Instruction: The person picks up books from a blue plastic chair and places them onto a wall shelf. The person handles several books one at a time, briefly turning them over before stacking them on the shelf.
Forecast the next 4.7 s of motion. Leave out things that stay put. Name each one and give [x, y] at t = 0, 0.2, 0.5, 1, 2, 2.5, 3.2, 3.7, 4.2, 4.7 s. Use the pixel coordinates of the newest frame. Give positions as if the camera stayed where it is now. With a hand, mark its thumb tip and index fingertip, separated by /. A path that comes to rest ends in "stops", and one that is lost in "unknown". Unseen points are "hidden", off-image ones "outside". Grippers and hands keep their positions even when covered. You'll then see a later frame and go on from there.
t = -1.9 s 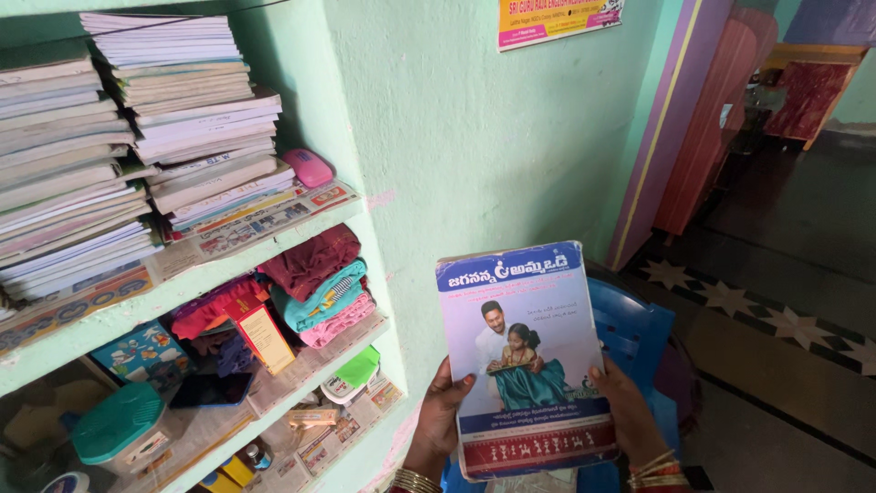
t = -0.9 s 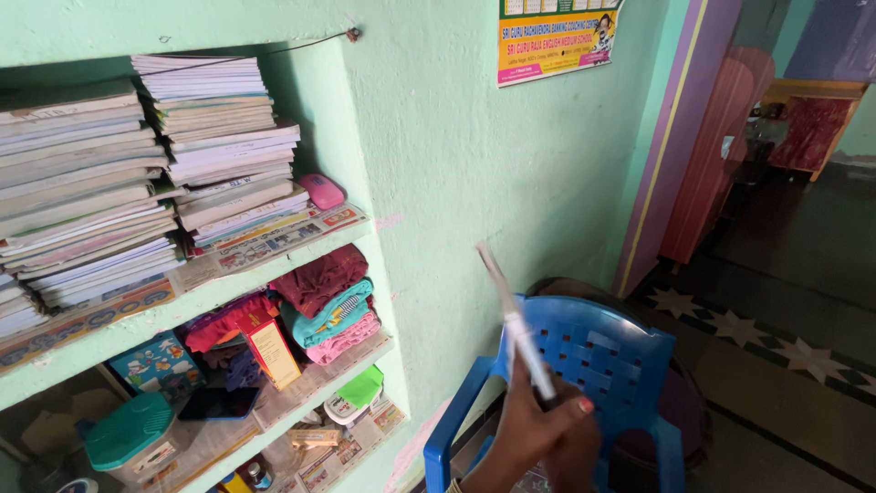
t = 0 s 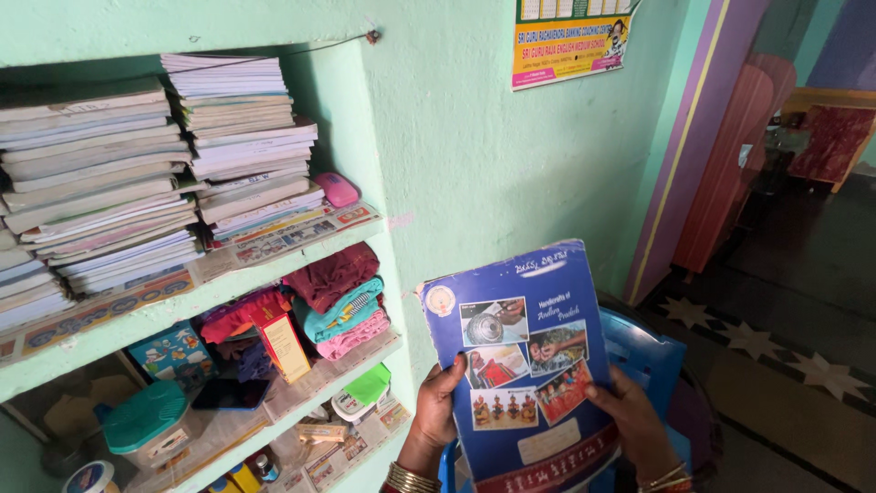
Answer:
blue notebook with photos on cover: [526, 373] [524, 371] [528, 361] [533, 354] [519, 355] [487, 298] [369, 273] [202, 269] [55, 257] outside
left hand: [457, 355]/[477, 346] [463, 350]/[478, 344] [478, 354]/[481, 340] [481, 354]/[486, 343] [458, 357]/[462, 341] [398, 371]/[393, 348] [313, 408]/[271, 345] [179, 381]/[198, 337] [40, 364]/[49, 317] outside
right hand: [590, 379]/[581, 359] [589, 377]/[581, 360] [594, 371]/[588, 357] [592, 365]/[586, 357] [564, 358]/[560, 338] [522, 315]/[523, 290] [407, 288]/[417, 259] [260, 269]/[260, 243] [164, 237]/[165, 218] [114, 171]/[107, 164]

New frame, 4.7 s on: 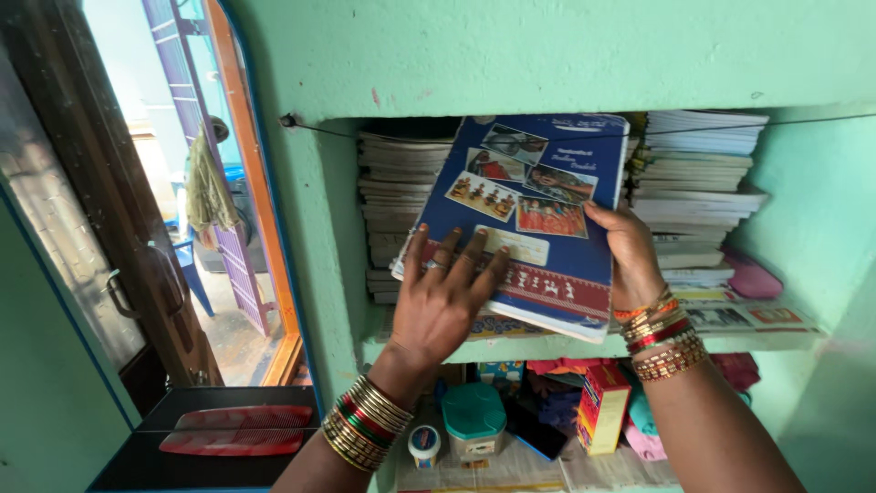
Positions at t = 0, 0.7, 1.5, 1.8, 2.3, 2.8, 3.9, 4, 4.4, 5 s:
blue notebook with photos on cover: [520, 219] [472, 170] [453, 149] [449, 145] [445, 140] [436, 134] [417, 132] stops
left hand: [485, 281]/[504, 246] [435, 198]/[450, 167] [428, 180]/[440, 138] [415, 186]/[431, 149] [408, 157]/[416, 127] [414, 186]/[406, 132] [424, 197]/[389, 140] [431, 202]/[386, 150] [424, 260]/[422, 224] [447, 343]/[486, 307]
right hand: [594, 207]/[583, 199] [563, 156]/[556, 146] [476, 214]/[470, 178] [490, 183]/[475, 155] [482, 215]/[454, 180] [489, 186]/[462, 146] [463, 222]/[472, 170] [466, 226]/[475, 175] [509, 249]/[504, 215] [609, 347]/[575, 307]

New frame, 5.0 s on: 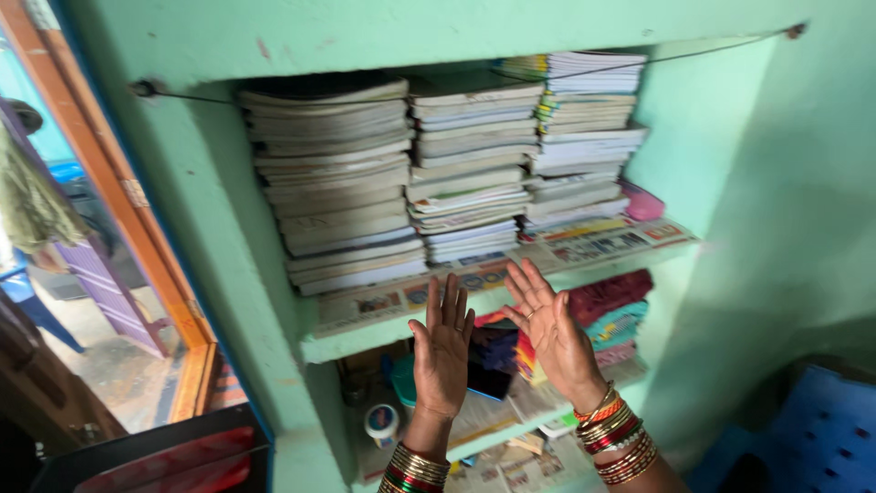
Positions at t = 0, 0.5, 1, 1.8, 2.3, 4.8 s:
left hand: [408, 321]/[436, 276] [540, 388]/[563, 346] [746, 471]/[764, 438] outside outside outside
right hand: [566, 290]/[523, 258] [721, 383]/[657, 339] outside outside outside outside

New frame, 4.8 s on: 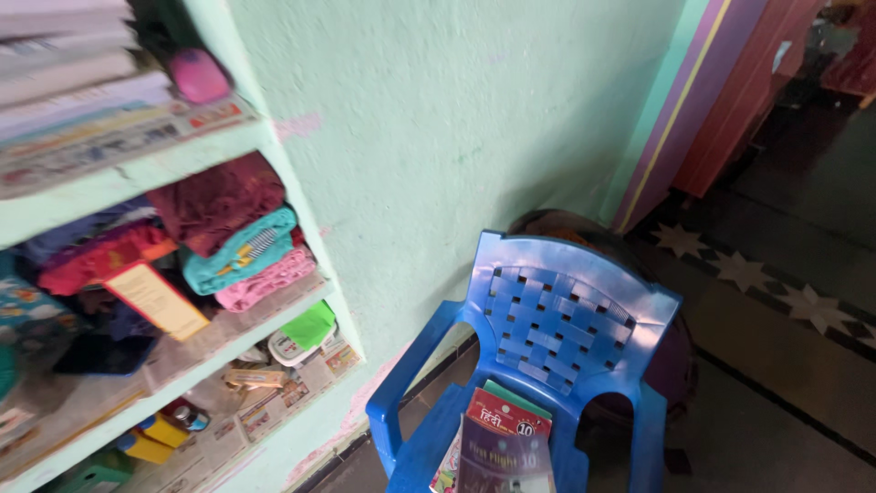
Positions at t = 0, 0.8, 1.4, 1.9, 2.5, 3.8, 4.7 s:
maroon First Flight textbook: [504, 466] [501, 415] [541, 426] [546, 380] outside outside outside
left hand: [470, 491]/[457, 469] [442, 445]/[432, 412] [466, 474]/[455, 432] [550, 469]/[475, 421] outside/[483, 453] outside outside
right hand: [546, 474]/[539, 460] [581, 452]/[579, 402] [631, 454]/[605, 402] [631, 445]/[627, 392] outside/[542, 437] outside outside

